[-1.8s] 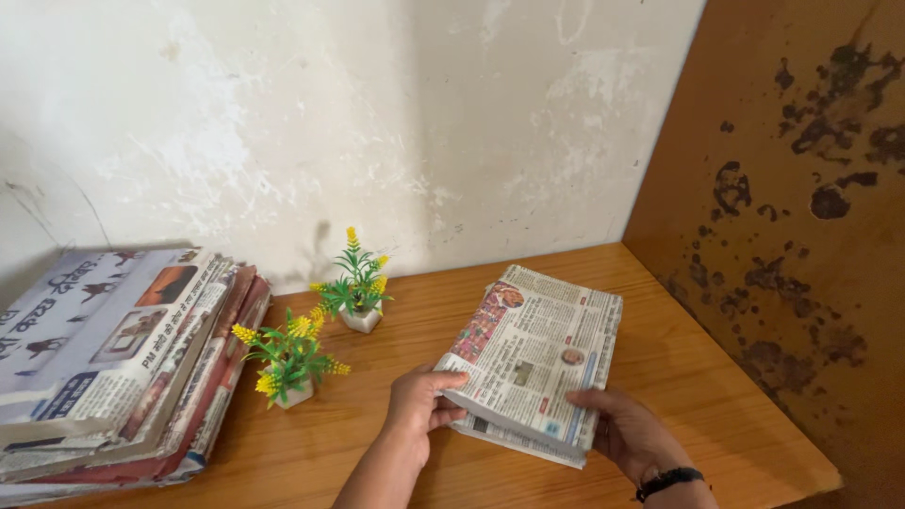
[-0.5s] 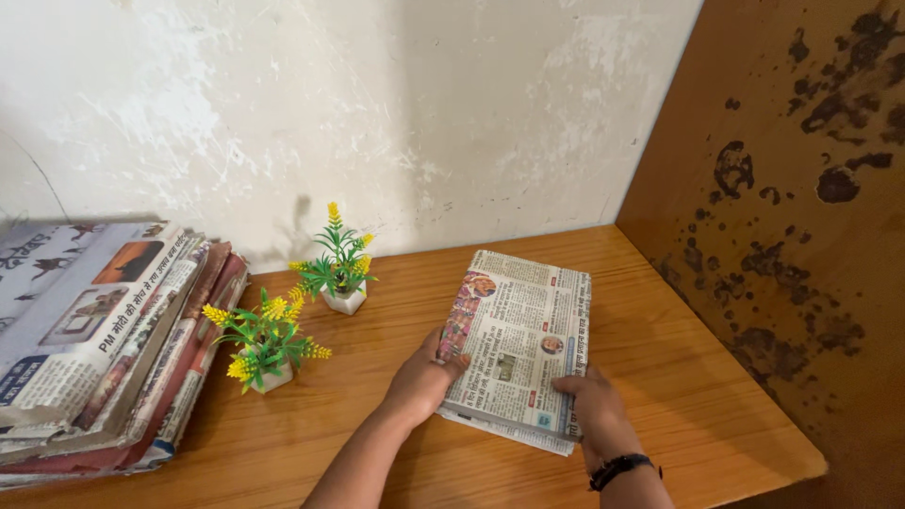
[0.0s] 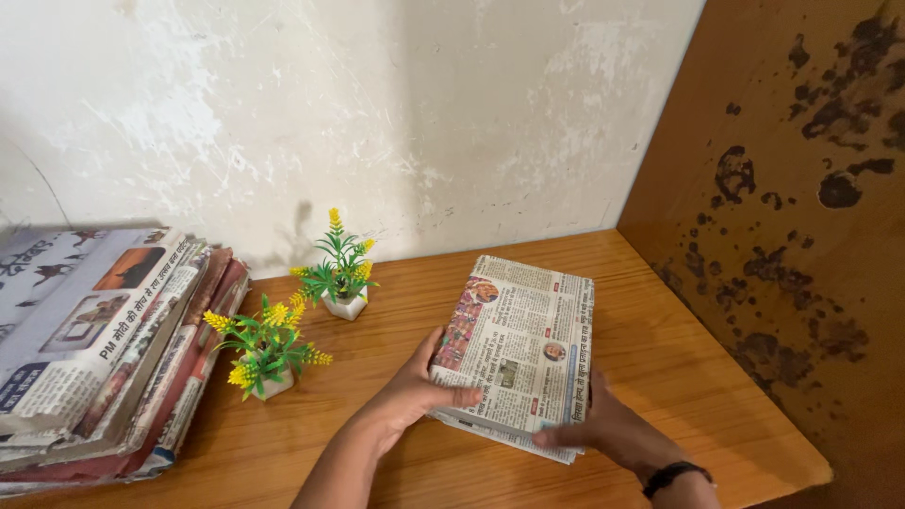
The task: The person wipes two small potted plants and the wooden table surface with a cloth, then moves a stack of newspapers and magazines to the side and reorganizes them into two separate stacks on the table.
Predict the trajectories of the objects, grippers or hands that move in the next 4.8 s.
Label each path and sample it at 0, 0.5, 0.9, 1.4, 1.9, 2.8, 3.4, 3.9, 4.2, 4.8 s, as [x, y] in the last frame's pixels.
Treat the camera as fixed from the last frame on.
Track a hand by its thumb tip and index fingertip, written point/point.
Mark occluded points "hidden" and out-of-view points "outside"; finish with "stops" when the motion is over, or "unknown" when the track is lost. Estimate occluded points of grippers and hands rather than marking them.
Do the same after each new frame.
newspaper-covered book with pink photo strip: [516, 352] [514, 356] [523, 332] [544, 299] [540, 284] [554, 264] stops
newspaper-covered book with lavender advert: [78, 318] [78, 318] [78, 318] [78, 318] [78, 318] [78, 318] [67, 323] [78, 320] [61, 327] [71, 319]
left hand: [478, 397]/[443, 330] [463, 428]/[429, 333] [513, 412]/[454, 326] [534, 358]/[480, 294] [513, 373]/[468, 300] outside outside outside outside outside
right hand: [538, 429]/[578, 367] [562, 471]/[599, 359] [603, 397]/[662, 373] [571, 385]/[604, 361] [550, 366]/[577, 343] [75, 437]/[122, 359] [100, 374]/[112, 375] [102, 374]/[107, 389] [100, 369]/[107, 393] [28, 389]/[65, 381]

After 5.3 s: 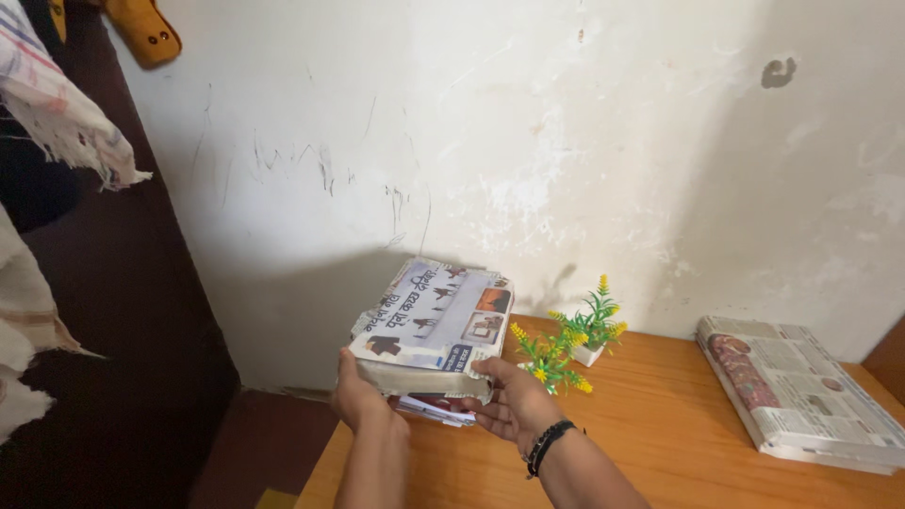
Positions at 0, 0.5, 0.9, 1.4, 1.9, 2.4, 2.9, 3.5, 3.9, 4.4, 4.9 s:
newspaper-covered book with lavender advert: [433, 325] [434, 328] [424, 331] [486, 309] [574, 306] [714, 338] [800, 362] [784, 386] [777, 395] [768, 389] [792, 383]
left hand: [346, 350]/[361, 355] [408, 353]/[404, 360] [398, 352]/[379, 340] [473, 350]/[451, 301] [644, 423]/[654, 363] [667, 348]/[669, 362] [783, 385]/[763, 370] [816, 409]/[803, 403] [824, 415]/[775, 378] [764, 415]/[707, 368] [563, 336]/[555, 315]
right hand: [478, 362]/[474, 373] [484, 376]/[485, 388] [462, 345]/[464, 345] [530, 245]/[508, 296] [643, 291]/[622, 298] [823, 322]/[803, 322] outside outside outside/[901, 434] [870, 408]/outside [776, 343]/[832, 326]

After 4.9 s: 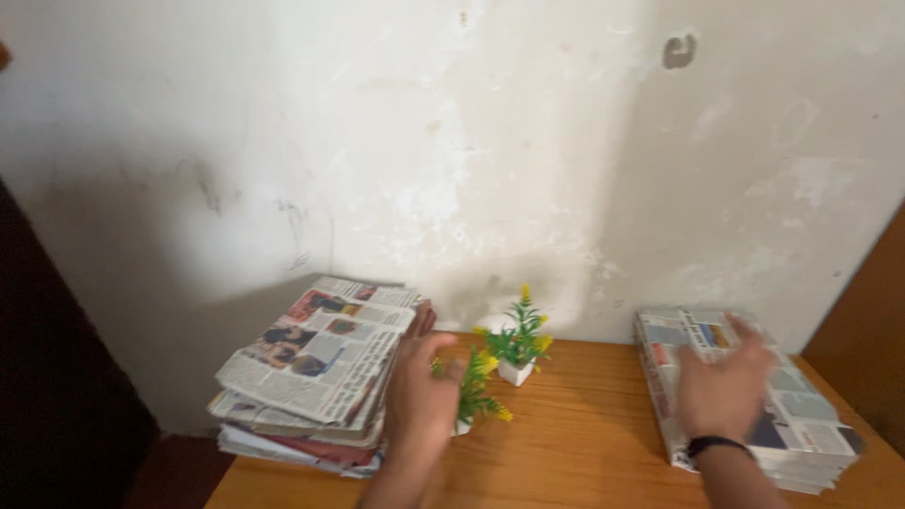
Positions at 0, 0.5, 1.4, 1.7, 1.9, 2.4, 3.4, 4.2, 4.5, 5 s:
newspaper-covered book with photos and blue stripe: [322, 348] [326, 352] [336, 353] [341, 354] [339, 356] [346, 353] [342, 356] [342, 351] [351, 351] [342, 366]
left hand: [456, 365]/[448, 342] [244, 384]/[199, 372] [236, 380]/[222, 381] [234, 383]/[225, 385] [236, 384]/[230, 386] [234, 375]/[220, 381] [214, 374]/[225, 382] [253, 369]/[239, 368] [253, 367]/[244, 365] [231, 392]/[202, 406]
right hand: [680, 349]/[731, 327] [379, 398]/[382, 380] [378, 392]/[390, 388] [384, 391]/[390, 388] [382, 393]/[386, 388] [400, 384]/[397, 397] [401, 379]/[390, 410] [388, 384]/[388, 390] [400, 378]/[404, 380] [377, 398]/[382, 404]

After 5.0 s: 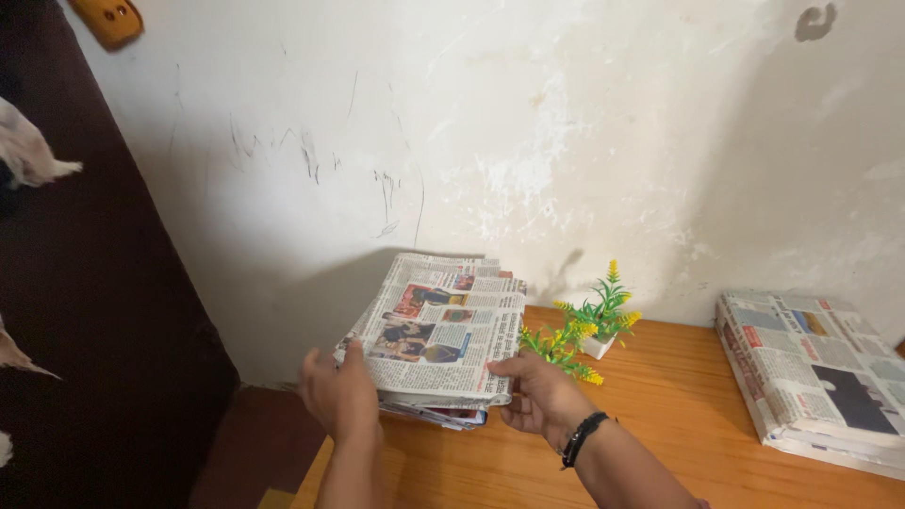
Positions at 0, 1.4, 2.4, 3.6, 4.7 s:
newspaper-covered book with photos and blue stripe: [441, 327] [795, 302] [867, 382] [889, 378] [854, 371]
left hand: [355, 345]/[323, 356] [797, 335]/[790, 305] outside [820, 421]/[776, 352] [726, 411]/[715, 408]
right hand: [496, 361]/[497, 367] outside/[870, 380] outside outside outside

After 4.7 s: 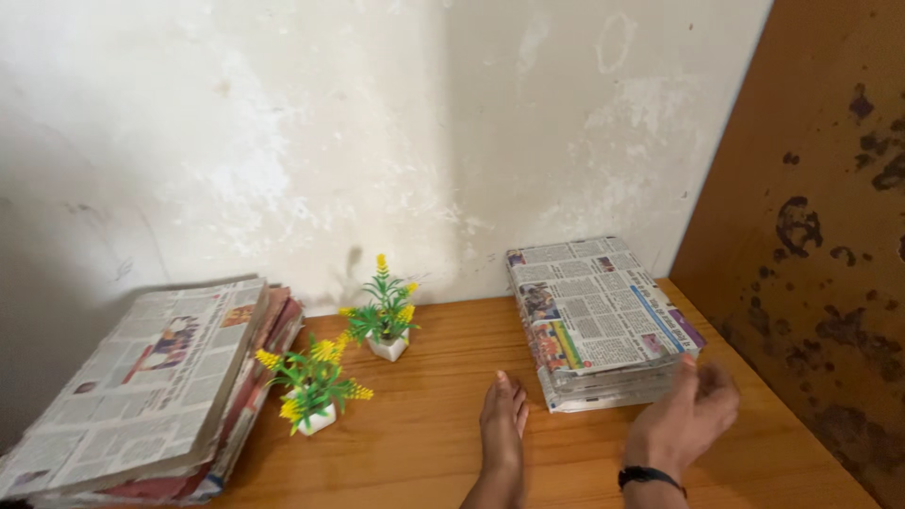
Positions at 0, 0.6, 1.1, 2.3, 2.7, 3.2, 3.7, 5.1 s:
small potted plant with yellow flowers: [385, 318] [385, 318] [385, 318] [385, 318] [385, 318] [398, 320] [475, 381] [628, 401]
left hand: [499, 380]/[505, 376] [436, 435]/[433, 418] [432, 431]/[435, 413] [413, 390]/[377, 373] [421, 346]/[355, 334] [419, 343]/[389, 342] [500, 428]/[470, 405] [356, 452]/[288, 441]
right hand: [687, 359]/[706, 369] [454, 432]/[463, 416] [436, 435]/[440, 436] [434, 361]/[455, 344] [436, 359]/[451, 348] [451, 356]/[465, 349] [627, 328]/[615, 327] [466, 338]/[470, 330]

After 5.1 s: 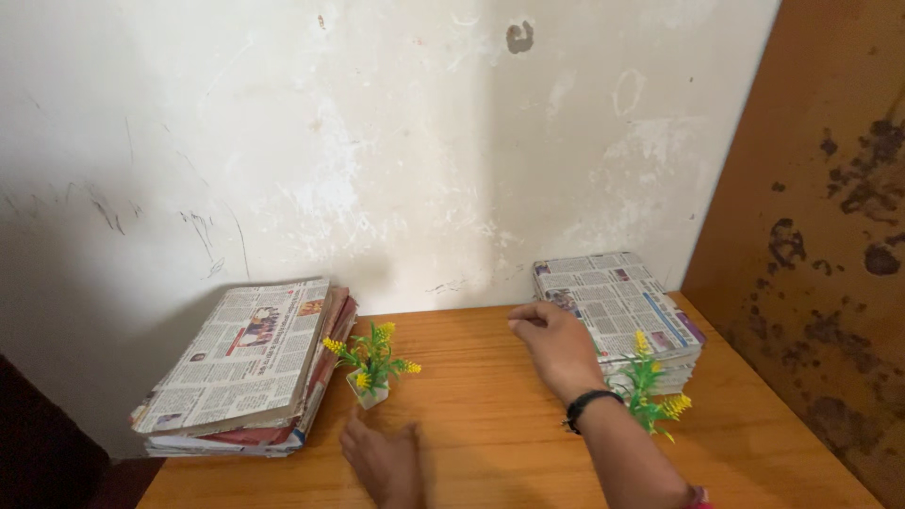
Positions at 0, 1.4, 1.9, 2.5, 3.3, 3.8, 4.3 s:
newspaper-covered book with group photo: [240, 353] [240, 353] [242, 357] [269, 356] [480, 289] [627, 295] [629, 297]
left hand: [412, 423]/[357, 410] [400, 368]/[402, 359] [189, 372]/[160, 368] [221, 369]/[196, 381] [429, 287]/[436, 291] [583, 288]/[580, 293] [589, 294]/[583, 295]
right hand: [516, 321]/[517, 317] [395, 345]/[398, 338] [300, 384]/[299, 398] [318, 368]/[320, 382] [557, 280]/[545, 289] [730, 308]/[714, 315] [714, 325]/[708, 330]

